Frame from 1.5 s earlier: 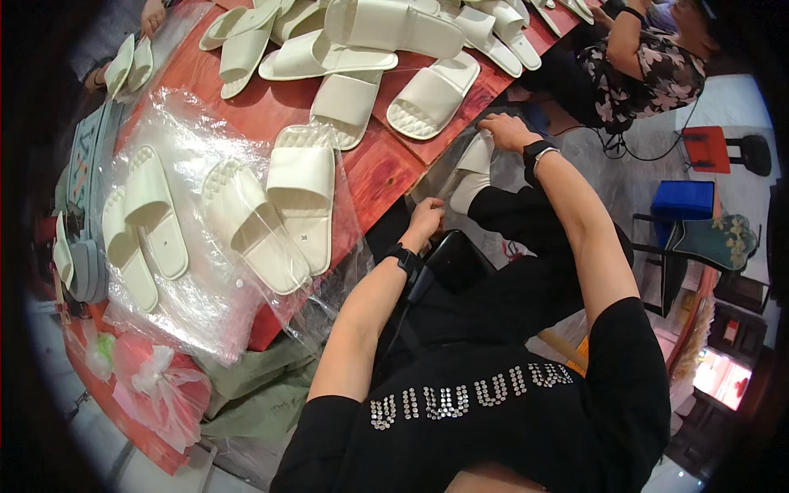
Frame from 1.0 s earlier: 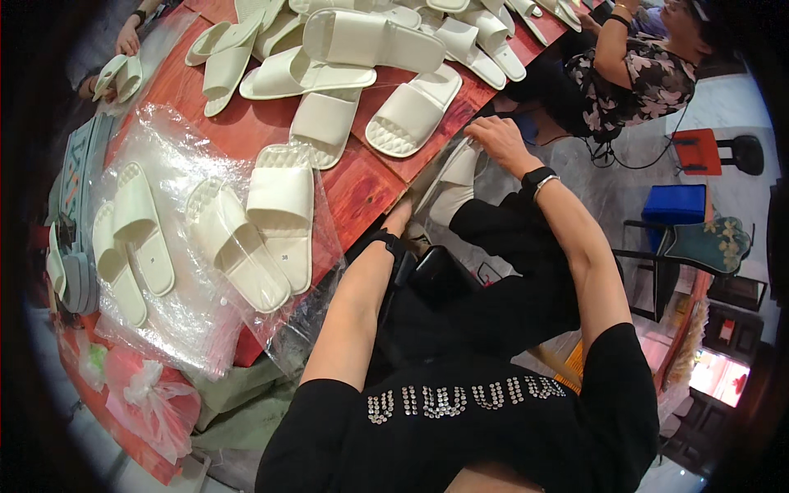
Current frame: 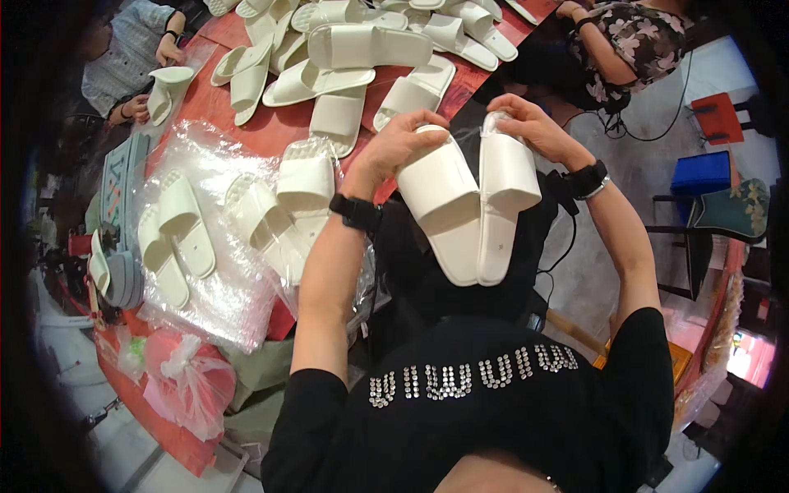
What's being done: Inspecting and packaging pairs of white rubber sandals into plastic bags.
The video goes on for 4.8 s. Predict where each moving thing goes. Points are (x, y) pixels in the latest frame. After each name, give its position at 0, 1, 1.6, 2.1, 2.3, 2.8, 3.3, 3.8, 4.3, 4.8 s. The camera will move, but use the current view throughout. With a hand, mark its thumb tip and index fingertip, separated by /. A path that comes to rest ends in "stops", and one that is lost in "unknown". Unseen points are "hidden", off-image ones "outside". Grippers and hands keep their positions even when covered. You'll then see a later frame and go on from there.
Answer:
white rubber sandal: (441, 203) (339, 243) (285, 232) (248, 221) (248, 221) (250, 215) (250, 237) (258, 224) (228, 221) (228, 252)
white rubber sandal: (505, 197) (413, 225) (369, 216) (332, 205) (330, 204) (320, 210) (314, 226) (324, 228) (223, 258) (216, 309)
left hand: (446, 133)/(446, 131) (351, 154)/(351, 155) (292, 153)/(294, 152) (222, 153)/(224, 147) (278, 233)/(289, 228) (260, 207)/(274, 209) (267, 232)/(276, 230) (314, 246)/(286, 219) (222, 266)/(230, 244) (209, 288)/(217, 260)
right hand: (498, 124)/(489, 111) (377, 167)/(370, 161) (323, 161)/(322, 160) (316, 157)/(311, 149) (312, 158)/(308, 151) (304, 163)/(299, 158) (291, 172)/(285, 166) (300, 175)/(291, 170) (261, 192)/(259, 193) (237, 258)/(227, 234)

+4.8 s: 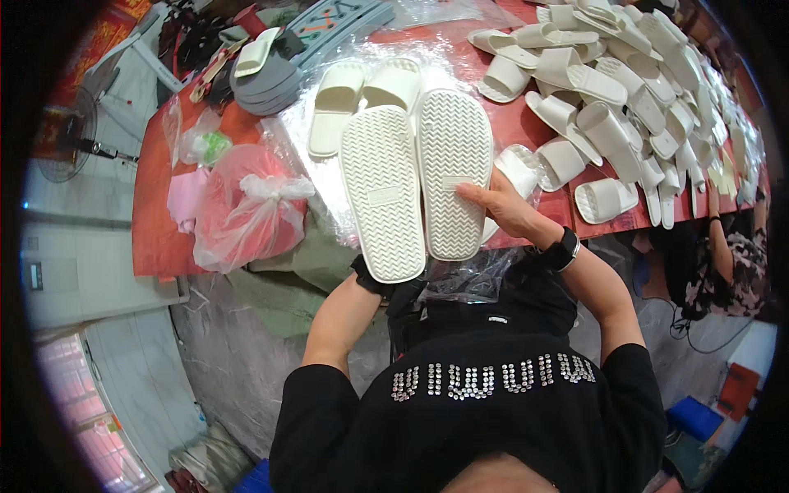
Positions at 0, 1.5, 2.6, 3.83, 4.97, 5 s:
white rubber sandal: (454, 173) (169, 210) (308, 139) stops
white rubber sandal: (382, 194) (205, 236) (346, 165) stops
white rubber sandal: (465, 166) (465, 166) (465, 166) (454, 172) (473, 202) (473, 204)
white rubber sandal: (513, 176) (513, 176) (513, 176) (513, 176) (412, 284) (408, 288)
clear plastic bag: (478, 253) (478, 253) (484, 215) (486, 222) (483, 227) (480, 229)
left hand: (399, 174)/(424, 165) (184, 237)/(175, 229) (443, 301)/(455, 307) (467, 228)/(468, 199) (401, 303)/(417, 272) (386, 310)/(404, 278)
right hand: (463, 185)/(454, 158) (524, 205)/(525, 198) (473, 301)/(466, 270) (498, 288)/(502, 283) (534, 169)/(526, 170) (532, 167)/(525, 168)

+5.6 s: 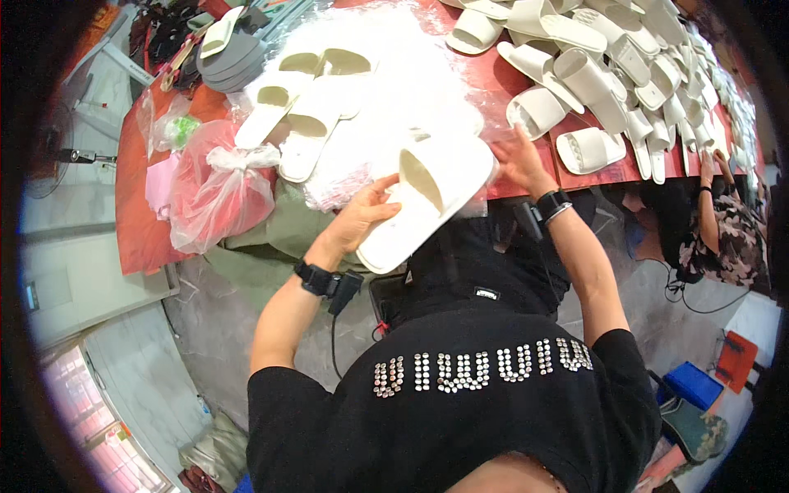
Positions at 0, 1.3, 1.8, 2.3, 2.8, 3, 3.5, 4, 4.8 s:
white rubber sandal: (441, 126) (426, 126) (382, 173) (507, 19) (562, 148) (539, 131) (531, 127) (523, 137) (523, 137)
white rubber sandal: (427, 201) (417, 191) (330, 238) (453, 104) (584, 205) (570, 196) (557, 182) (561, 178) (567, 175)
clear plastic bag: (459, 160) (442, 133) (473, 94) (484, 151) (550, 185) (550, 185) (550, 185) (481, 186) (463, 150)
left hand: (399, 210)/(400, 179) (434, 185)/(433, 170) (341, 207)/(353, 197) (447, 28)/(475, 46) (575, 188)/(565, 156) (536, 190)/(554, 162) (540, 157)/(546, 147) (426, 192)/(463, 165) (464, 141)/(458, 128)
right hand: (515, 125)/(495, 128) (461, 131)/(448, 135) (525, 86)/(515, 83) (488, 112)/(483, 111) (574, 224)/(595, 212) (570, 208)/(592, 200) (565, 193)/(571, 180) (563, 191)/(582, 180) (570, 172)/(585, 158)

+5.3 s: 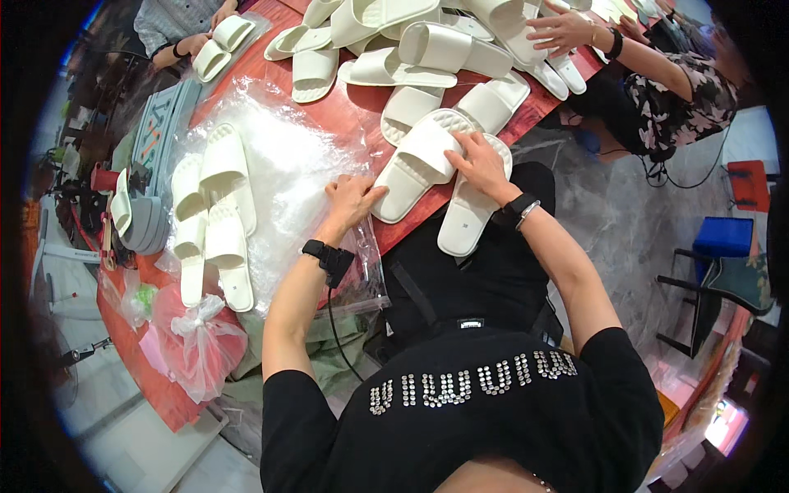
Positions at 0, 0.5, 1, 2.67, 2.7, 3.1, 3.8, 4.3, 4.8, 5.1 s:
white rubber sandal: (419, 163) (562, 144) (498, 188) (474, 189) stops
white rubber sandal: (475, 197) (569, 189) (529, 199) (510, 180) stops
clear plastic bag: (323, 222) (347, 206) (358, 198) hidden hidden (358, 188) (352, 188) (357, 187) (362, 186) (367, 195)
left hand: (384, 191)/(376, 191) (371, 202)/(368, 178) (362, 213)/(359, 188) unknown
right hand: (450, 155)/(457, 138) (596, 152)/(594, 164) (505, 186)/(510, 181) (549, 206)/(558, 194) (549, 205)/(558, 194) (549, 204)/(560, 192) (527, 204)/(540, 188) (530, 214)/(550, 196) (498, 231)/(517, 207) (488, 232)/(506, 209)

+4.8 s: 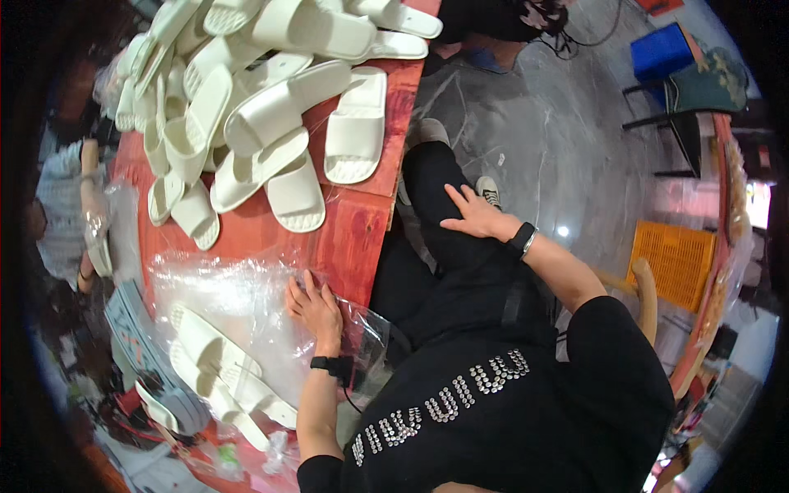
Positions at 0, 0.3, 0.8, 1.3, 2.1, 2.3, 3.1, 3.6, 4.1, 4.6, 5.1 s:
white rubber sandal: (405, 183) (405, 183) (405, 183) (405, 183) (405, 183) (405, 183) (405, 183) (405, 183) (405, 183) (405, 183) (415, 161)
white rubber sandal: (429, 133) (429, 133) (429, 133) (429, 133) (429, 133) (429, 133) (429, 133) (429, 133) (429, 133) (418, 162) (422, 178)
clear plastic bag: (300, 314) (298, 315) (291, 318) (290, 316) (298, 320) (300, 320) (299, 317) (295, 315) (295, 324) (298, 323) (302, 334)
left hand: (325, 288)/(307, 273) (321, 289)/(302, 274) (316, 290)/(297, 277) (315, 290)/(295, 276) (321, 287)/(303, 272) (323, 288)/(305, 274) (324, 279)/(306, 266) (327, 282)/(309, 270) (328, 288)/(309, 276) (322, 304)/(303, 287) (319, 322)/(294, 310)
right hand: (445, 224)/(449, 186) (436, 234)/(440, 197) (435, 232)/(439, 196) (438, 234)/(442, 196) (495, 205)/(506, 181) (502, 203)/(511, 182) (499, 199)/(511, 173) (496, 161)/(498, 151) (423, 150)/(421, 141) (400, 160)/(398, 161) (406, 187)/(409, 190)

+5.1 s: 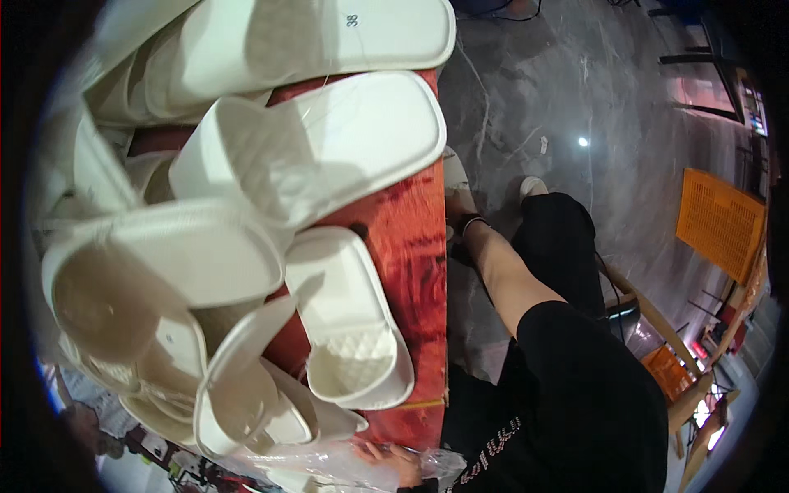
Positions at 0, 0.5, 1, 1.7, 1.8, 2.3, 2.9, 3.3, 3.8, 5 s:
white rubber sandal: (451, 205) (455, 168) (458, 134) (592, 286) (507, 475) (355, 488) (322, 444) (332, 449) stops
white rubber sandal: (454, 175) (464, 149) (478, 113) (661, 74) (654, 319) (296, 470) (274, 433) (305, 444) stops
clear plastic bag: (382, 463) (379, 461) (375, 459) (377, 437) (377, 438) (385, 432) (404, 453) (413, 474) (428, 458) (411, 445)
left hand: (393, 444)/(366, 442) (400, 445)/(375, 439) (395, 434)/(365, 433) (390, 408)/(365, 412) (391, 409)/(366, 414) (400, 413)/(383, 411) (407, 445)/(399, 445) (406, 466)/(400, 467) (428, 446)/(419, 444) (418, 415)/(410, 420)
right hand: (438, 200)/(441, 195) (441, 185)/(439, 184) (470, 124)/(457, 123) (695, 162)/(646, 123) (656, 384)/(606, 360) (328, 483)/(316, 464) (280, 445)/(282, 432) (394, 462)/(385, 443) (386, 420)/(374, 401) (549, 204)/(539, 188)

